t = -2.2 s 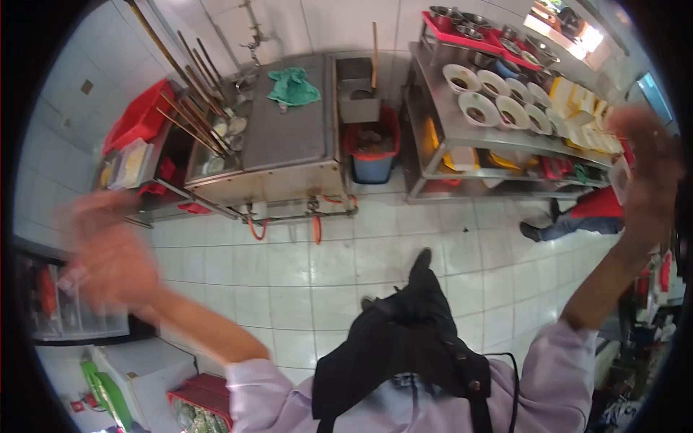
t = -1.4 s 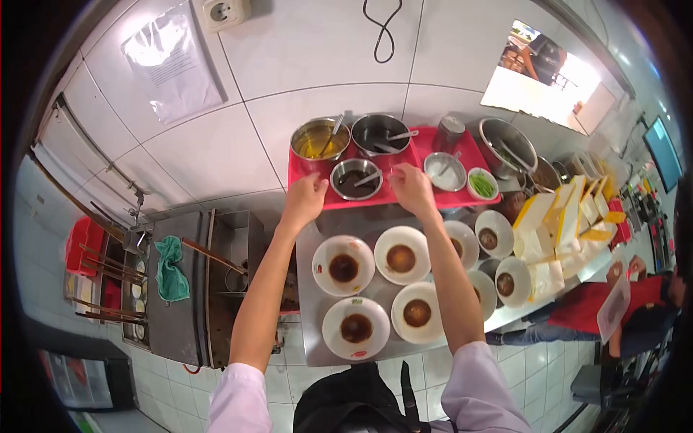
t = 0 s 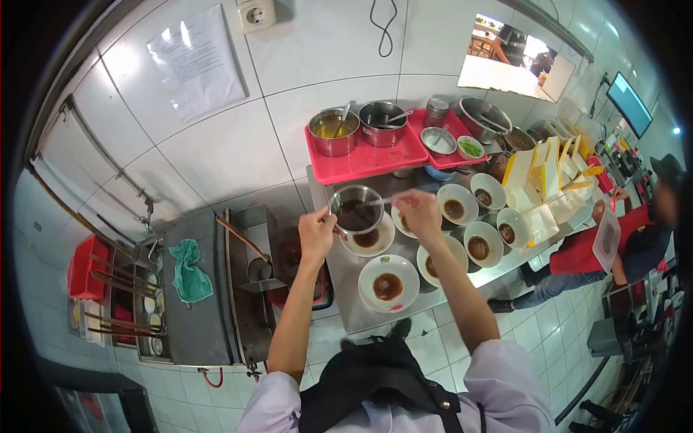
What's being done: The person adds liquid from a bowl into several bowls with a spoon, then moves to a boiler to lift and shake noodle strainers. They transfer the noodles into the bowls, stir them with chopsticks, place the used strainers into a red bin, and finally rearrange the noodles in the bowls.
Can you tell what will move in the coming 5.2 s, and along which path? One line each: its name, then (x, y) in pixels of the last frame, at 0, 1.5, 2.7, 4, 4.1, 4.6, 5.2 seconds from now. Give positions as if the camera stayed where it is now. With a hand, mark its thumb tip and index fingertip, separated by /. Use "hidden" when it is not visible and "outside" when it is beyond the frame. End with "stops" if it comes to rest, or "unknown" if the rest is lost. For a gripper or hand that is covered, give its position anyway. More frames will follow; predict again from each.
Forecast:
small steel sauce bowl: (356, 209) (359, 243) (427, 237) (426, 209) (429, 208) (462, 205) (484, 233)
metal spoon: (375, 202) (383, 239) (480, 244) (456, 194) (470, 183) (504, 183) (524, 224)
left hand: (335, 217)/(341, 219) (338, 250)/(339, 240) (406, 244)/(402, 231) (406, 218)/(403, 207) (410, 215)/(405, 205) (443, 216)/(438, 204) (467, 244)/(462, 235)
right hand: (397, 202)/(398, 199) (406, 236)/(406, 237) (493, 256)/(495, 252) (473, 193)/(474, 195) (490, 183)/(490, 185) (509, 187)/(511, 185) (532, 226)/(534, 225)

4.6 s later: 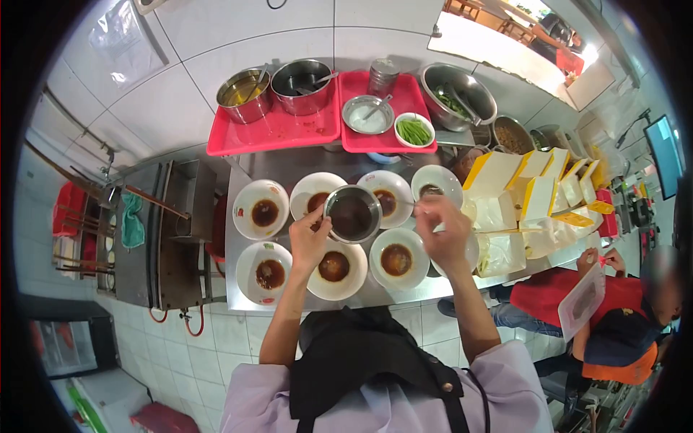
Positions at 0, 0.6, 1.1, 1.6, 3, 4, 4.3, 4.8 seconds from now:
small steel sauce bowl: (352, 213) (380, 257) (434, 252) (452, 240) (248, 124) (151, 195) hidden hidden
metal spoon: (406, 202) (438, 267) (481, 248) (486, 251) (261, 121) hidden hidden hidden
left hand: (326, 219)/(325, 202) (353, 263)/(350, 248) (405, 255)/(402, 240) (425, 242)/(422, 227) (236, 130)/(240, 133) outside (188, 400)/(196, 403) (114, 367)/(117, 365)
right hand: (419, 210)/(424, 208) (455, 271)/(457, 272) (498, 250)/(498, 253) (497, 255)/(500, 254) (285, 106)/(293, 100) (210, 350)/(210, 339) (163, 371)/(164, 364) (103, 301)/(106, 297)

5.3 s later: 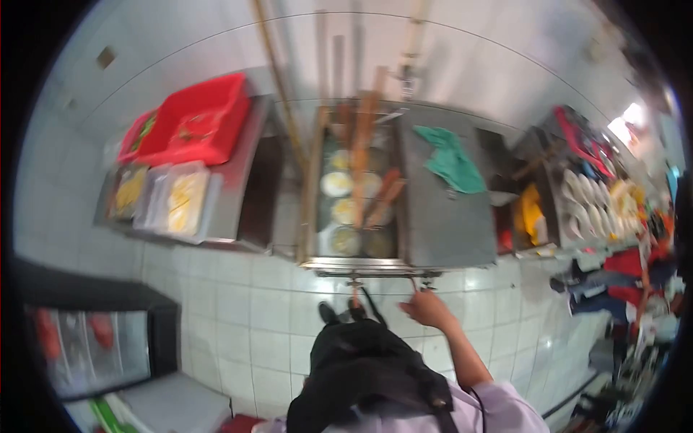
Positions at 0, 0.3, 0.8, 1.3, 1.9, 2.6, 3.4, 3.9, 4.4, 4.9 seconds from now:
long metal stirring utensil: hidden hidden hidden hidden hidden (184, 128) (220, 247) (469, 337) (389, 268) (397, 263)
left hand: (304, 356)/(305, 358) (260, 280)/(267, 283) (290, 304)/(294, 307) (337, 379)/(335, 378) (288, 346)/(289, 347) (224, 361)/(230, 360) (217, 285)/(222, 284) (399, 208)/(390, 176) (380, 201)/(371, 208) (381, 206)/(372, 217)
right hand: (401, 305)/(416, 312) (431, 331)/(436, 331) (516, 198)/(515, 193) (506, 173)/(507, 176) (442, 16)/(450, 21) (200, 117)/(201, 116) (202, 224)/(211, 231) (467, 326)/(458, 318) (383, 266)/(386, 269) (385, 253)/(386, 254)

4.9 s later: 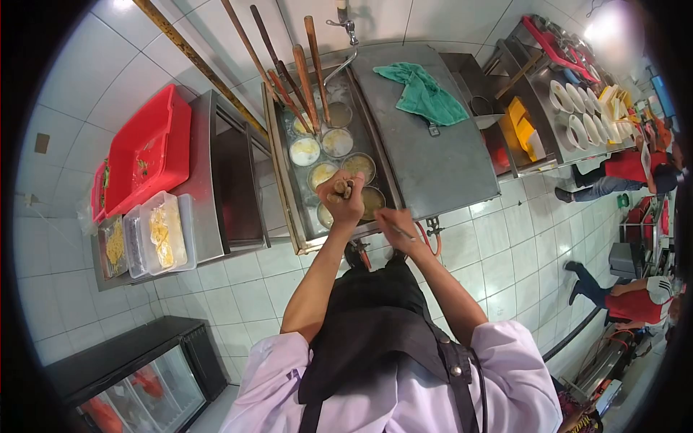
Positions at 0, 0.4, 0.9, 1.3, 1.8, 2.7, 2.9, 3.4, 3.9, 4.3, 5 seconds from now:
long metal stirring utensil: (394, 226) (389, 226) (383, 230) (388, 222) (376, 185) (378, 185) (377, 184) (364, 177) (349, 169) (340, 164) (346, 161)
pair of wooden-handled noodle strainers: (350, 207) (349, 202) (348, 203) (345, 201) (346, 206) (345, 212) (344, 211) (342, 210) (329, 211) (331, 210) (337, 210)
left hand: (357, 174)/(351, 189) (356, 167)/(349, 186) (349, 166)/(344, 184) (347, 160)/(341, 173) (361, 166)/(353, 182) (356, 192)/(350, 202) (353, 191)/(348, 202) (354, 192)/(346, 204) (344, 185)/(337, 198) (347, 187)/(340, 196) (356, 182)/(345, 188)
right hand: (379, 218)/(380, 219) (383, 215)/(386, 218) (377, 220)/(378, 221) (377, 221)/(379, 222) (369, 187)/(369, 185) (374, 176)/(375, 182) (371, 185)/(373, 187) (369, 186)/(370, 185) (327, 179)/(329, 178) (326, 173)/(328, 169) (339, 168)/(338, 168)

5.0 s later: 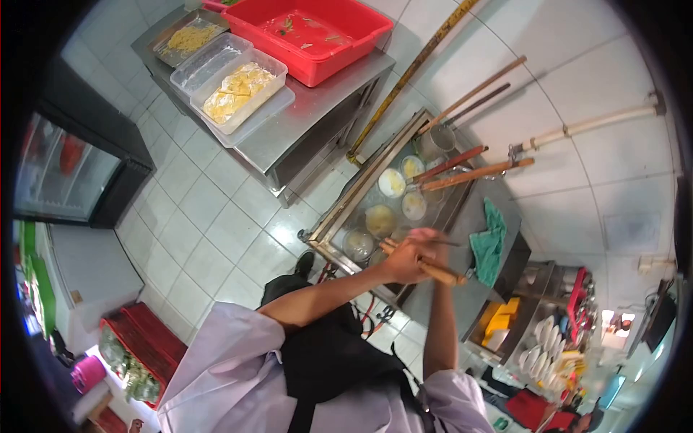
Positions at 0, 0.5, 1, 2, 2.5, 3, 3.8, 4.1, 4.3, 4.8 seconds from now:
long metal stirring utensil: (428, 240) (387, 263) (381, 270) (394, 304) (499, 380) (505, 307) hidden hidden hidden hidden
pair of wooden-handled noodle strainers: (375, 252) (387, 253) (379, 250) (393, 256) (417, 271) (452, 296) (390, 322) (380, 317) (375, 310) (380, 327)
pair of wooden-handled noodle strainers: (394, 233) (403, 231) (394, 228) (410, 233) (436, 252) (467, 275) (416, 301) (407, 296) (405, 290) (396, 259)
left hand: (435, 272)/(426, 266) (460, 279)/(458, 276) (444, 268)/(429, 268) (444, 272)/(430, 272) (437, 231)/(436, 231) (444, 295)/(428, 299) (359, 381)/(370, 378) (393, 315)/(375, 310) (375, 299)/(371, 292) (390, 266)/(385, 270)
right hand: (419, 239)/(417, 237) (394, 283)/(393, 276) (373, 278)/(374, 273) (381, 285)/(382, 283) (508, 360)/(504, 351) (500, 312)/(496, 306) (388, 317)/(378, 315) (365, 316)/(363, 325) (365, 317)/(357, 322) (373, 320)/(366, 332)

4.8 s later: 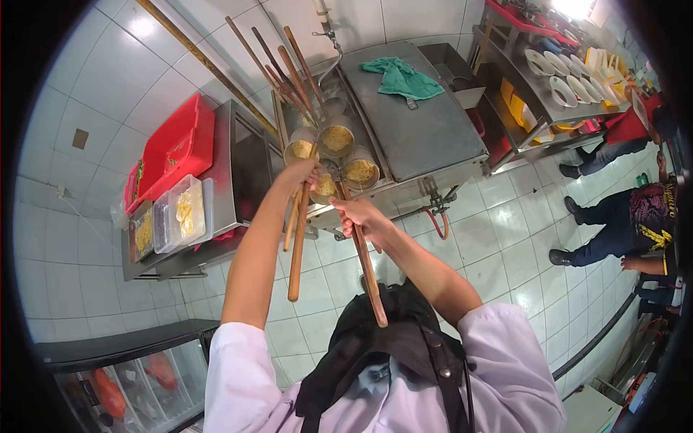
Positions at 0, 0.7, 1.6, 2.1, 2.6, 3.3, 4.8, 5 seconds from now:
pair of wooden-handled noodle strainers: (344, 197) (352, 175) (347, 152) (330, 130) (352, 181) (349, 182) (553, 71) (561, 64)
pair of wooden-handled noodle strainers: (313, 158) (309, 139) (284, 119) (278, 105) (318, 155) (314, 150) (394, 43) (390, 52)
left hand: (318, 166)/(318, 171) (307, 151)/(308, 158) (265, 140)/(269, 145) (273, 130)/(274, 139) (320, 171)/(322, 178) (313, 171)/(311, 181) (403, 56)/(402, 71) (392, 63)/(392, 79)
right hand: (331, 199)/(343, 211) (353, 200)/(357, 200) (341, 168)/(343, 175) (328, 163)/(336, 161) (339, 196)/(341, 202) (340, 195)/(345, 200) (533, 74)/(534, 76) (542, 66)/(541, 69)

